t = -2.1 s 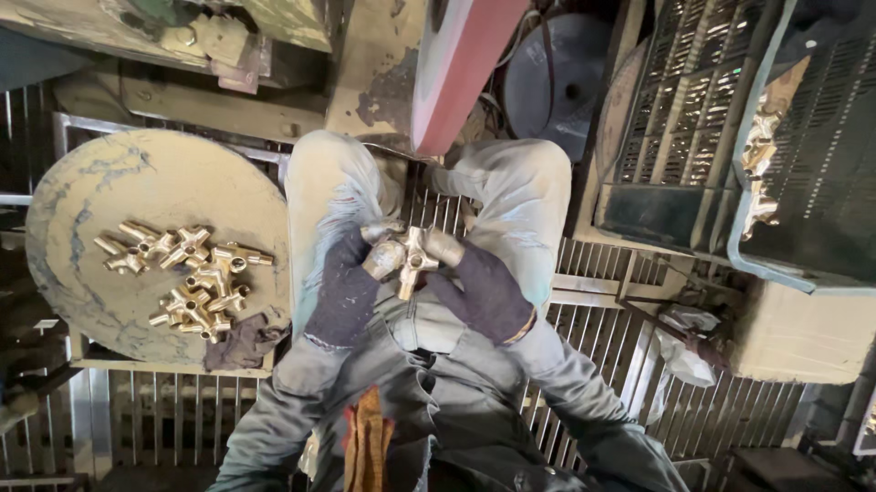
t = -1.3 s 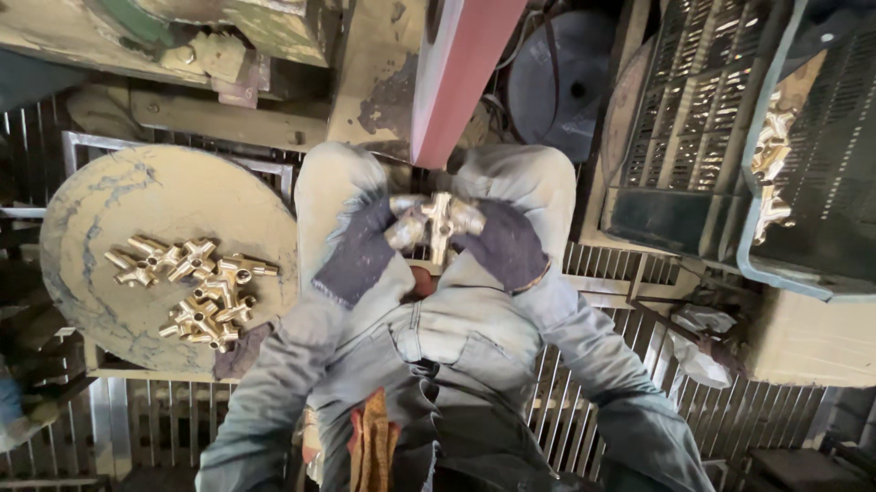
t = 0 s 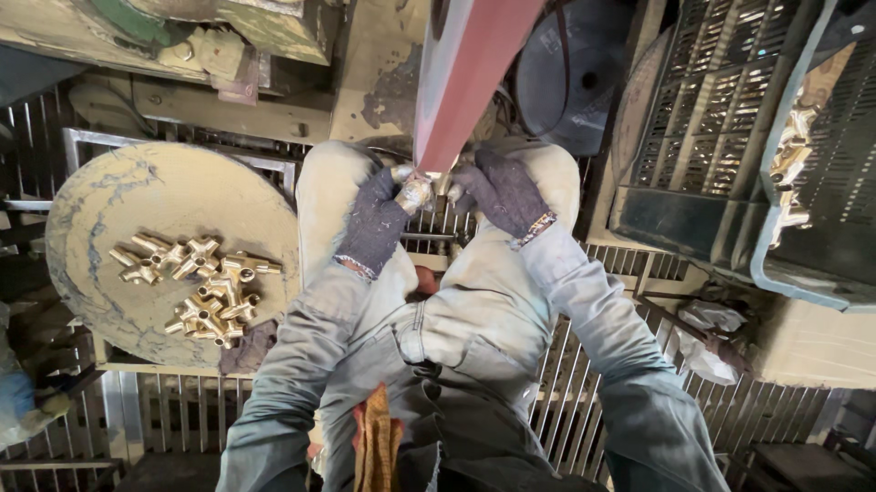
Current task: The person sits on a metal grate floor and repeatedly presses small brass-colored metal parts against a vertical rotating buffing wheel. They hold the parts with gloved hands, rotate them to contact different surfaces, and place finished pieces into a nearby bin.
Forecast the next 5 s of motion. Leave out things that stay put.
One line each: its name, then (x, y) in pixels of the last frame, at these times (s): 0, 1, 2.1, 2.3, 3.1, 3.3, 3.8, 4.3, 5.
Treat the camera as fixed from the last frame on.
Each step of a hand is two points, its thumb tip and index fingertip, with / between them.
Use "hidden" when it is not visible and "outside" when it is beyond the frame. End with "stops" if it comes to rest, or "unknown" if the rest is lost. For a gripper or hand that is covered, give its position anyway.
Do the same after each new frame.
brass cross-shaped fitting: (435, 182) (447, 230) (444, 195) (442, 182) (437, 190) (442, 197) (457, 223) (451, 218) (442, 270)
left hand: (421, 186)/(424, 171) (419, 268)/(420, 226) (420, 206)/(433, 199) (423, 190)/(433, 182) (420, 188)/(424, 175) (420, 197)/(424, 183) (414, 223)/(421, 196) (418, 236)/(425, 203) (417, 240)/(433, 214)
right hand: (460, 170)/(468, 178) (468, 238)/(465, 240) (462, 208)/(467, 184) (457, 186)/(476, 168) (467, 186)/(457, 180) (460, 230)/(454, 193) (470, 227)/(453, 203) (459, 231)/(443, 204) (462, 268)/(440, 257)

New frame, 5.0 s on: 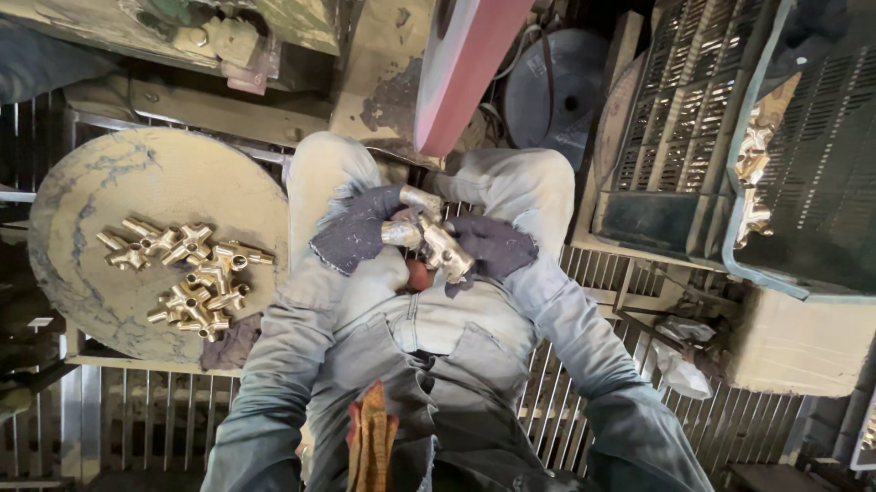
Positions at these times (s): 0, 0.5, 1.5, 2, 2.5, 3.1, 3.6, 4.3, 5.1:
brass cross-shaped fitting: (442, 247) (447, 194) (448, 163) (447, 158) (481, 163) hidden hidden hidden (764, 167)
brass cross-shaped fitting: (242, 254) (242, 254) (242, 254) (242, 254) (242, 254) (242, 254) (244, 259) (256, 225) (448, 249)
left hand: (419, 216)/(434, 192) (407, 201)/(421, 179) (417, 168)/(426, 165) (420, 170)/(427, 165) (432, 188)/(447, 178) (308, 236)/(310, 213) (248, 267)/(231, 267) (249, 245)/(234, 225) (390, 258)/(392, 235)
right hand: (462, 244)/(438, 238) (453, 207)/(466, 181) (445, 174)/(462, 155) (447, 168)/(470, 155) (488, 179)/(487, 174) (794, 203)/(798, 225) (797, 205)/(794, 226) (770, 228)/(787, 224) (484, 241)/(467, 223)

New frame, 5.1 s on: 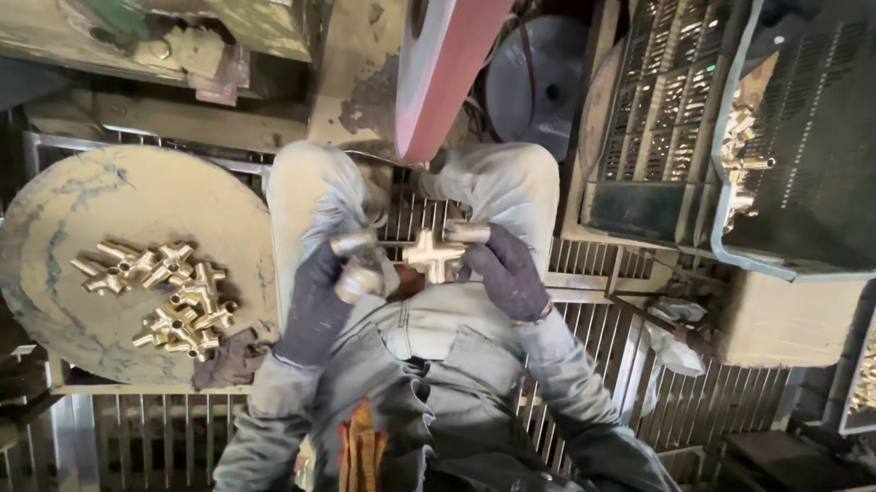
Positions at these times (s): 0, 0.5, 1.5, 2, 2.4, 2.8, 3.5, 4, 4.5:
brass cross-shaped fitting: (433, 254) (395, 254) (436, 226) (425, 173) (423, 168) (422, 178) (427, 174) (419, 206) (422, 197)
left hand: (373, 268)/(374, 244) (367, 258)/(374, 242) (401, 252)/(409, 228) (403, 178)/(413, 172) (403, 174)/(411, 165) (404, 172)/(408, 163) (401, 171)/(404, 162) (401, 201)/(405, 185) (399, 198)/(409, 180)
right hand: (470, 247)/(451, 228) (425, 268)/(426, 219) (446, 247)/(462, 219) (443, 182)/(448, 153) (436, 172)/(458, 158) (444, 174)/(440, 176) (446, 199)/(440, 150) (441, 204)/(436, 191) (437, 210)/(442, 183)

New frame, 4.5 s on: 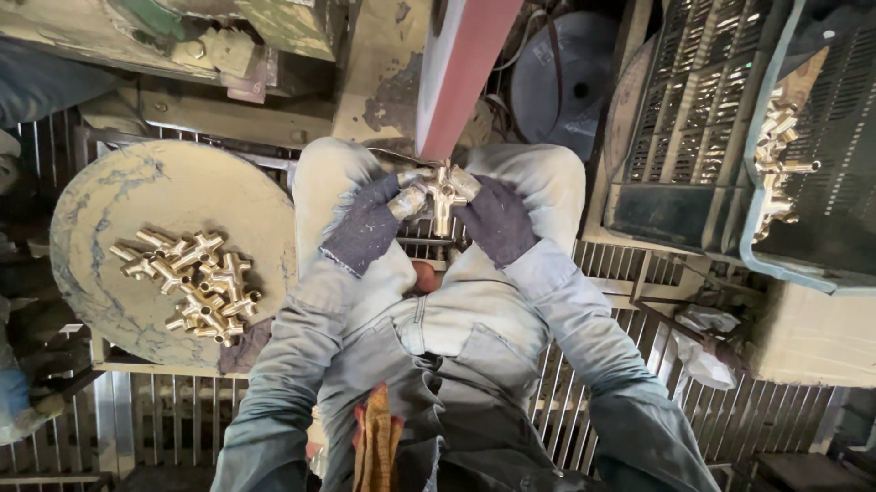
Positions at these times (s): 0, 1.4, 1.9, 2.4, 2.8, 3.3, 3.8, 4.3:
brass cross-shaped fitting: (442, 195) (433, 165) (436, 170) (451, 198) (451, 189) (453, 195) (455, 214) (456, 200)
left hand: (418, 196)/(428, 179) (417, 167)/(423, 160) (420, 176)/(429, 169) (417, 207)/(429, 192) (427, 217)/(431, 204) (418, 221)/(427, 202) (417, 224)/(429, 209) (412, 213)/(422, 197)
right hand: (457, 209)/(462, 182) (452, 151)/(448, 153) (454, 160)/(447, 157) (461, 216)/(474, 192) (455, 212)/(472, 196) (472, 223)/(466, 177) (470, 224)/(450, 188) (466, 212)/(449, 181)

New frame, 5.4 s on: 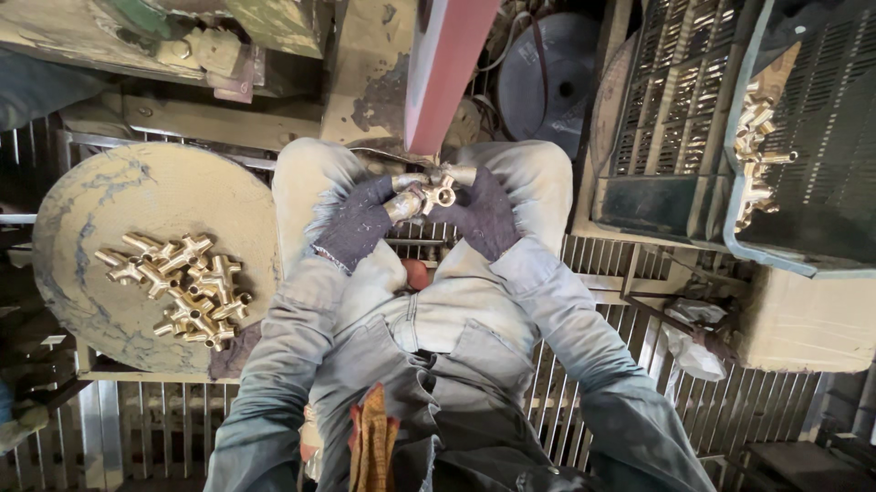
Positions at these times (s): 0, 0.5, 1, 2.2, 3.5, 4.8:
brass cross-shaped fitting: (439, 194) (441, 191) (439, 188) (432, 167) (444, 218) (436, 184)
left hand: (411, 203)/(422, 185) (414, 201)/(421, 186) (414, 201)/(418, 187) (411, 170)/(415, 157) (418, 236)/(427, 199) (414, 186)/(423, 173)
right hand: (428, 215)/(440, 178) (431, 207)/(425, 175) (443, 207)/(451, 173) (440, 182)/(453, 164) (456, 208)/(440, 214) (452, 191)/(454, 164)

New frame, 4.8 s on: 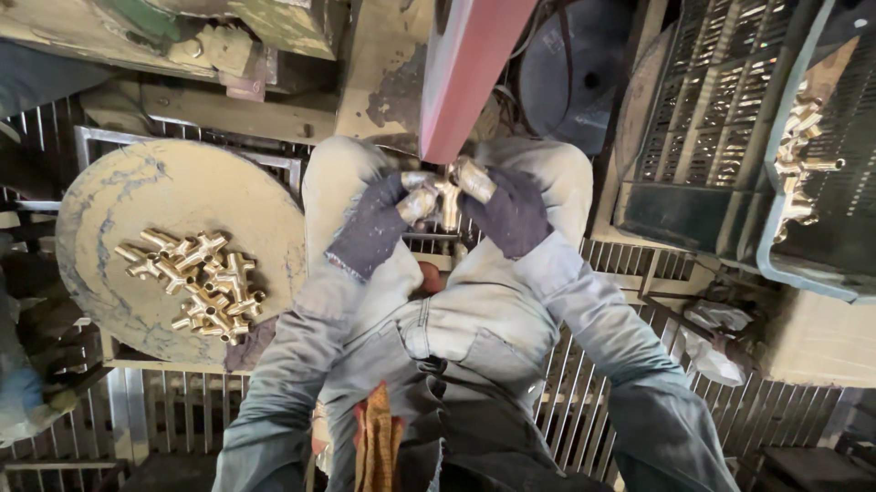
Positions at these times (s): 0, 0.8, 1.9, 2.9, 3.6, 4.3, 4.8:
brass cross-shaped fitting: (449, 195) (448, 178) (459, 251) (453, 241) (451, 174) (459, 189) (471, 228)
left hand: (427, 198)/(437, 184) (428, 171)/(435, 165) (418, 283)/(420, 242) (421, 260)/(418, 223) (427, 178)/(430, 173) (434, 201)/(431, 193) (453, 263)/(442, 232)
right hand: (465, 202)/(469, 176) (457, 155)/(464, 176) (468, 264)/(455, 229) (443, 255)/(462, 221) (448, 192)/(483, 176) (444, 207)/(461, 180) (470, 241)/(487, 211)

